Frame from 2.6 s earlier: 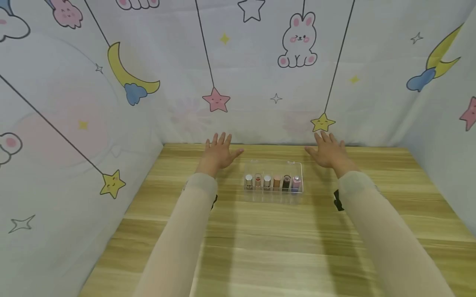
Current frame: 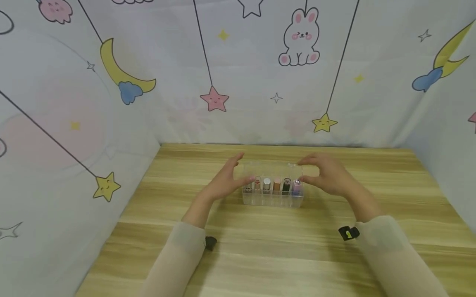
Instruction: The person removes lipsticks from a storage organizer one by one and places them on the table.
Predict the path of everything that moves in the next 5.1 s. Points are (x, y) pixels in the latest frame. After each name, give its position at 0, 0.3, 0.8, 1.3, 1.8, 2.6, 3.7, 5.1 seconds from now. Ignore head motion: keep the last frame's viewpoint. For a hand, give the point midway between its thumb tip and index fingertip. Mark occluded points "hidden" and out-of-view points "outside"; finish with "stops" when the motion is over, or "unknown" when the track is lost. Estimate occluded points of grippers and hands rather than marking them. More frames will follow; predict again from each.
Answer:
left hand: (246, 163) (246, 165) (247, 174) (249, 180) stops
right hand: (294, 170) (291, 175) (289, 179) (288, 181) (288, 183) (288, 184) (287, 181) (289, 174)

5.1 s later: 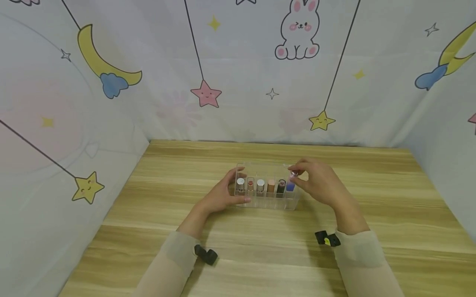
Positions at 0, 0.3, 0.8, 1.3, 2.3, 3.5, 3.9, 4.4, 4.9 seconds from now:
pink and blue gradient lipstick: (292, 181) (293, 180) (294, 178) (294, 177) (298, 171) (305, 165) (306, 168) stops
right hand: (284, 176) (286, 174) (288, 172) (288, 172) (293, 167) (299, 161) (300, 162) stops

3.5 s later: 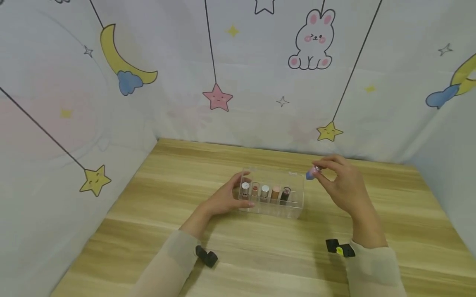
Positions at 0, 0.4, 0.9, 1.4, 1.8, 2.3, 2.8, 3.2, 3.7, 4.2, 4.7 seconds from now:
pink and blue gradient lipstick: (312, 172) (313, 176) (313, 178) (313, 179) (312, 182) (310, 187) stops
right hand: (307, 169) (307, 170) (307, 171) (307, 173) (306, 175) (303, 179) (301, 182) stops

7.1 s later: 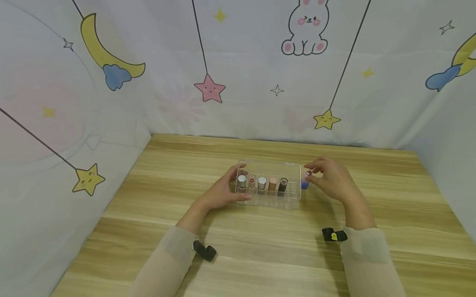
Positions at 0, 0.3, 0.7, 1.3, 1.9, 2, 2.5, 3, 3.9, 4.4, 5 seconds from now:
right hand: (300, 172) (300, 172) (300, 171) (298, 171) (296, 171) (295, 171) (291, 173) (287, 175) (282, 179) (276, 182) (275, 181)

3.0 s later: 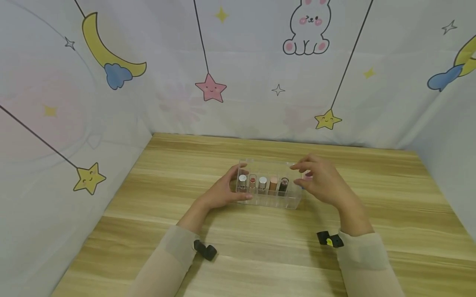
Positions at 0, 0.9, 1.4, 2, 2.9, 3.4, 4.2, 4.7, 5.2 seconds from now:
right hand: (287, 175) (283, 178) (277, 182) (276, 181) (278, 180) (278, 180) (281, 177) (282, 176) (283, 174)

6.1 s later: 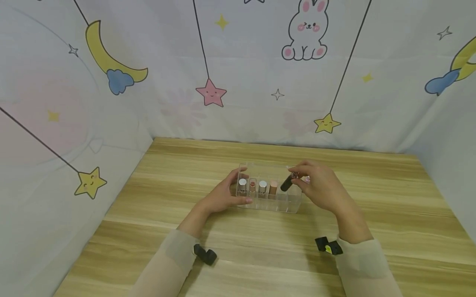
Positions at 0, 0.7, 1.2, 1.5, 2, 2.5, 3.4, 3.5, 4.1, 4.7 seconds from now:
black lipstick: (288, 182) (289, 180) (293, 179) (296, 177) (303, 174) (309, 172) (313, 172) (314, 172) (314, 175) (315, 178)
right hand: (285, 176) (287, 174) (290, 172) (294, 171) (302, 167) (308, 166) (309, 165) (309, 165) (309, 168) (309, 171)

